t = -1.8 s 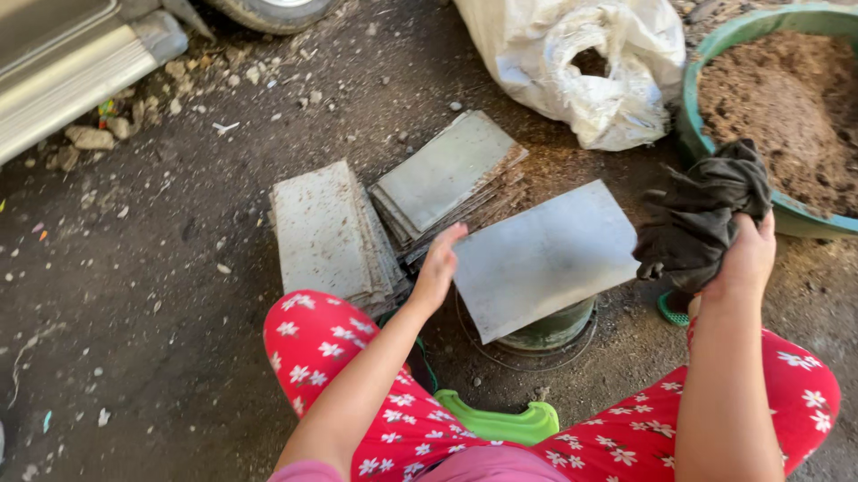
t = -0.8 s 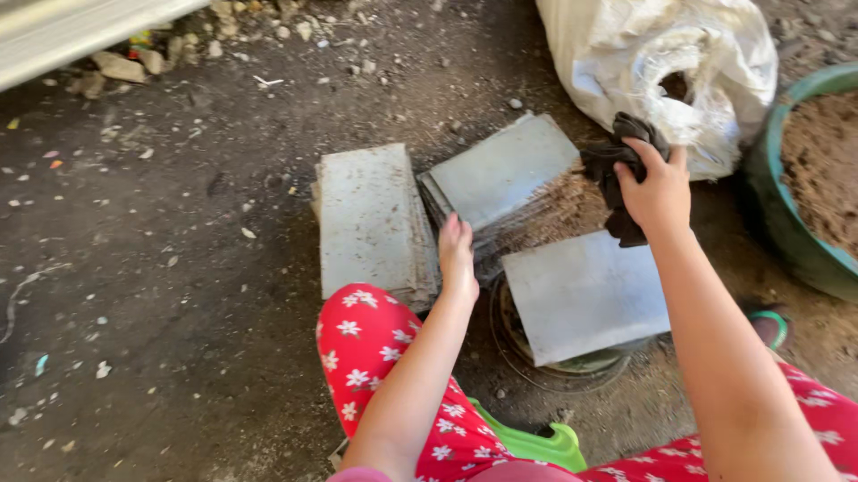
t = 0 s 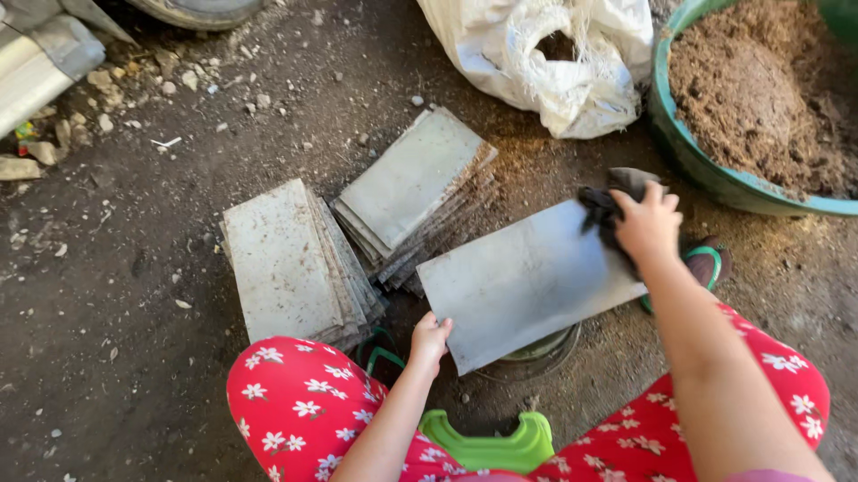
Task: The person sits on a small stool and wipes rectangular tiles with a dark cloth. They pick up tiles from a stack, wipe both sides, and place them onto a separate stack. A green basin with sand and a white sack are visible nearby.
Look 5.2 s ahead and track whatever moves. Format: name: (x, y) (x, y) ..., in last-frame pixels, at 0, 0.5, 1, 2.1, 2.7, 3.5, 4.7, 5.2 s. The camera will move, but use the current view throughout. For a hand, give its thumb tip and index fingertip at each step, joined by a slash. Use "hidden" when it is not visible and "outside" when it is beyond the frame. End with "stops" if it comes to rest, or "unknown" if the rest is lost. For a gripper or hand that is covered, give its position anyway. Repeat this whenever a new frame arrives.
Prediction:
dark cloth: (614, 214) (496, 228) (429, 271) (645, 268) (720, 238) (518, 238) (498, 259) (637, 297)
gray rectangular tile: (530, 284) (500, 304) (516, 281) (509, 295) (530, 294) (513, 291) (501, 296) (500, 290)
left hand: (450, 322)/(452, 320) (423, 299)/(431, 302) (431, 311)/(435, 305) (426, 316)/(426, 314) (588, 311)/(621, 277) (412, 274)/(396, 282) (416, 294)/(407, 297) (411, 290)/(401, 293)
right hand: (615, 220)/(612, 192) (500, 198)/(506, 175) (437, 281)/(422, 268) (640, 268)/(637, 252) (722, 226)/(735, 213) (528, 254)/(508, 238) (502, 278)/(482, 261) (637, 283)/(641, 266)

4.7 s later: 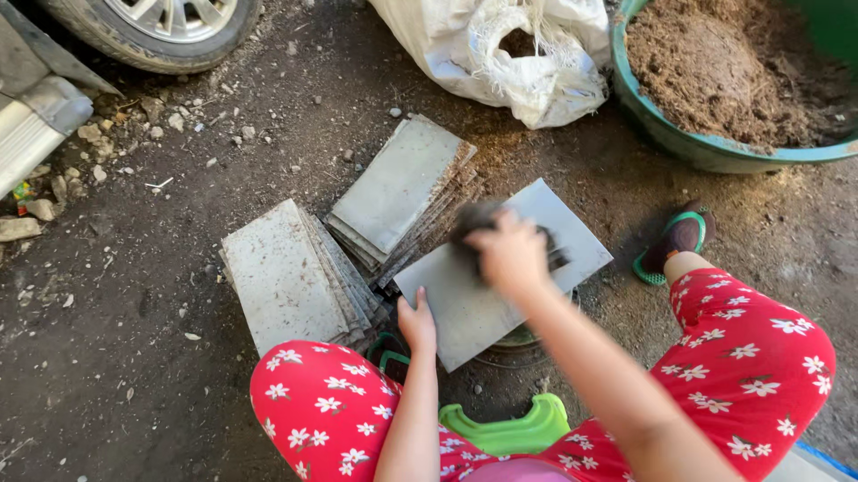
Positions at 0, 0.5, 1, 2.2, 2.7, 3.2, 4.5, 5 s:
dark cloth: (489, 238) (627, 258) (565, 161) (528, 200) (493, 273) (514, 297) (514, 297) (487, 244)
gray rectangular tile: (499, 276) (493, 271) (480, 251) (458, 167) (373, 148) (669, 224) hidden hidden
left hand: (418, 289)/(411, 294) (413, 285)/(405, 290) (398, 243)/(389, 236) (367, 261)/(368, 265) (318, 253)/(320, 254) (445, 255)/(452, 239) (341, 229)/(343, 227) (383, 229)/(379, 231)
right hand: (496, 257)/(476, 245) (626, 247)/(627, 230) (568, 205)/(552, 168) (556, 184)/(539, 173) (506, 270)/(507, 244) (701, 301)/(688, 290) (694, 312)/(701, 283) (497, 266)/(494, 251)

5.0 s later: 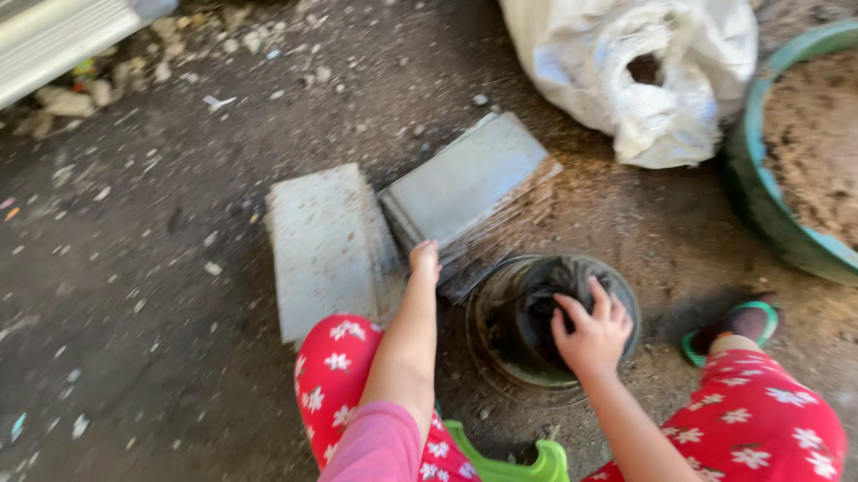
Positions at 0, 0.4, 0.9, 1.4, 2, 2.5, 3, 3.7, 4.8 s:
dark cloth: (563, 297) (574, 288) (577, 291) (580, 297) (587, 315) (574, 312) (576, 309) (580, 308) (493, 356)
gray rectangular tile: (469, 181) (467, 178) (483, 176) (474, 211) (437, 113) (461, 163) (469, 152) (479, 151) (558, 304)
left hand: (438, 229)/(431, 228) (445, 236)/(435, 240) (472, 232)/(475, 233) (460, 258)/(467, 262) (422, 158)/(409, 145) (441, 195)/(432, 193) (450, 195)/(440, 188) (457, 196)/(446, 187) (467, 346)/(471, 334)
right hand: (557, 315)/(560, 299) (558, 310)/(559, 295) (559, 312)/(560, 296) (559, 315)/(562, 298) (566, 317)/(570, 301) (565, 313)/(568, 298) (563, 313)/(567, 298) (562, 313)/(567, 296) (494, 365)/(485, 352)

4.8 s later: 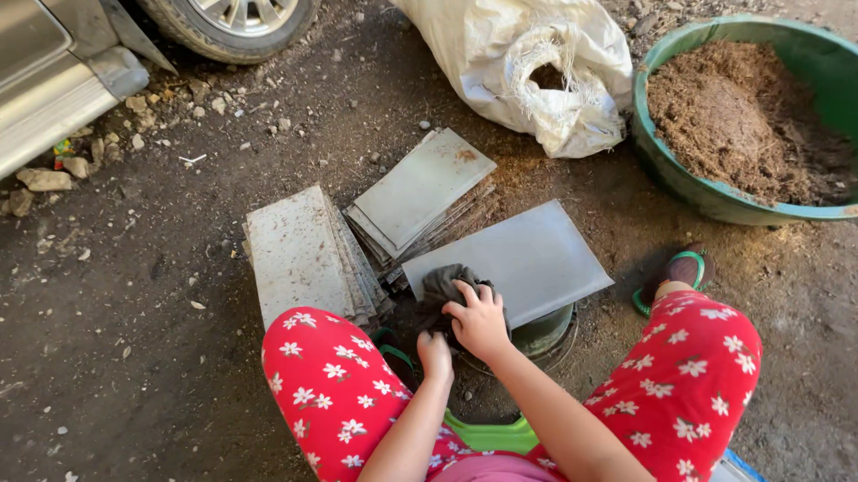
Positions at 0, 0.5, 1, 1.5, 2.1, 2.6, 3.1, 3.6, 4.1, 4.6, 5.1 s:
dark cloth: (449, 297) (623, 205) (439, 263) (587, 192) (470, 281) (636, 243) (633, 223) (634, 214) (499, 207) (595, 200) (570, 212)
gray rectangular tile: (509, 268) (506, 272) (516, 270) (502, 279) (504, 277) (494, 279) (524, 258) (524, 258) (524, 258) (524, 258) (530, 275)
left hand: (438, 318)/(441, 308) (434, 303)/(430, 301) (424, 297)/(427, 293) (426, 295)/(432, 294) (421, 298)/(427, 296) (427, 315)/(433, 317) (485, 278)/(485, 283) (462, 168)/(448, 139) (471, 200)/(514, 193) (478, 195)/(466, 168) (457, 270)/(423, 250)
right hand: (457, 315)/(447, 305) (608, 210)/(601, 201) (428, 288)/(418, 275) (577, 192)/(570, 177) (465, 309)/(448, 291) (628, 245)/(618, 226) (642, 225)/(646, 199) (641, 216)/(648, 189) (504, 235)/(490, 221) (601, 203)/(604, 179) (569, 222)/(557, 201)

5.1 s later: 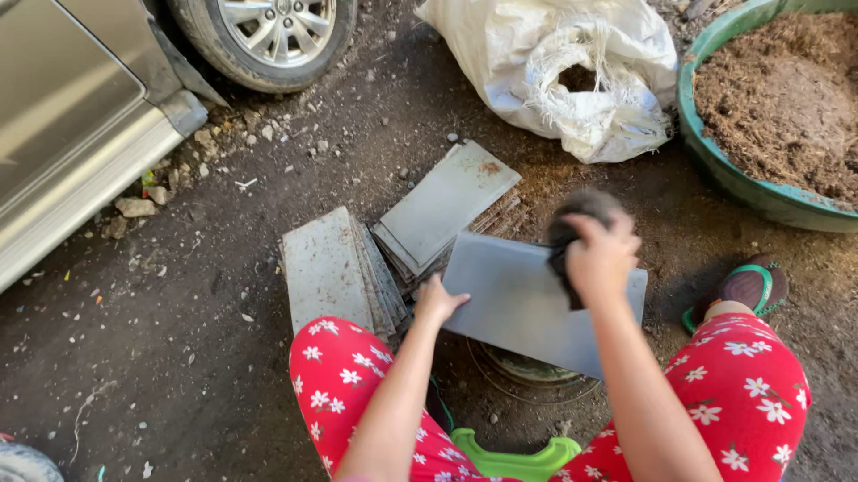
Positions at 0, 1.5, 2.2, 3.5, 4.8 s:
dark cloth: (583, 234) (662, 279) (530, 240) (640, 251) (449, 305)
gray rectangular tile: (543, 303) (518, 304) (499, 301) (522, 265) (530, 297)
left hand: (471, 294)/(438, 272) (437, 306)/(443, 314) (426, 311)/(427, 302) (419, 287)/(419, 273) (454, 322)/(465, 318)
right hand: (583, 245)/(568, 223) (655, 279)/(648, 260) (524, 254)/(509, 244) (657, 232)/(651, 210) (456, 334)/(444, 325)

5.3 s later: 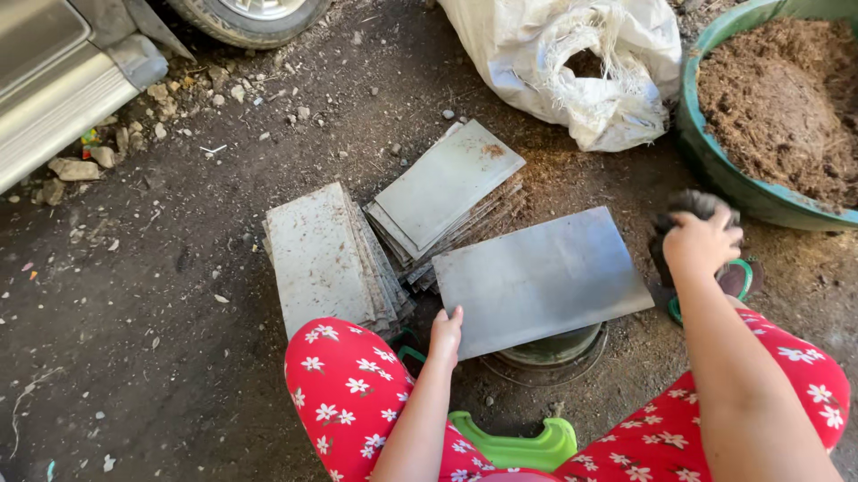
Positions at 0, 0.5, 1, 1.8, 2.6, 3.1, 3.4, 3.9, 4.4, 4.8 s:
dark cloth: (686, 230) (486, 252) (672, 215) (720, 216) (700, 218) (486, 289) (636, 217) (486, 303) (679, 268) (518, 243)
gray rectangular tile: (540, 281) (541, 281) (532, 283) (557, 297) (559, 296) (538, 310) (539, 312) (530, 295) (520, 302) (521, 297)
left hand: (461, 302)/(463, 304) (450, 292)/(453, 297) (451, 299)/(456, 303) (594, 266)/(592, 243) (492, 241)/(456, 240) (436, 298)/(436, 313) (437, 294)/(435, 307) (430, 290)/(417, 298) (425, 296)/(412, 294) (428, 286)/(433, 291)
right hand: (673, 225)/(666, 210) (478, 274)/(462, 263) (653, 208)/(647, 197) (750, 199)/(743, 174) (720, 209)/(717, 179) (479, 312)/(463, 299) (625, 226)/(620, 222) (472, 335)/(461, 320) (669, 275)/(659, 260) (521, 265)/(502, 253)

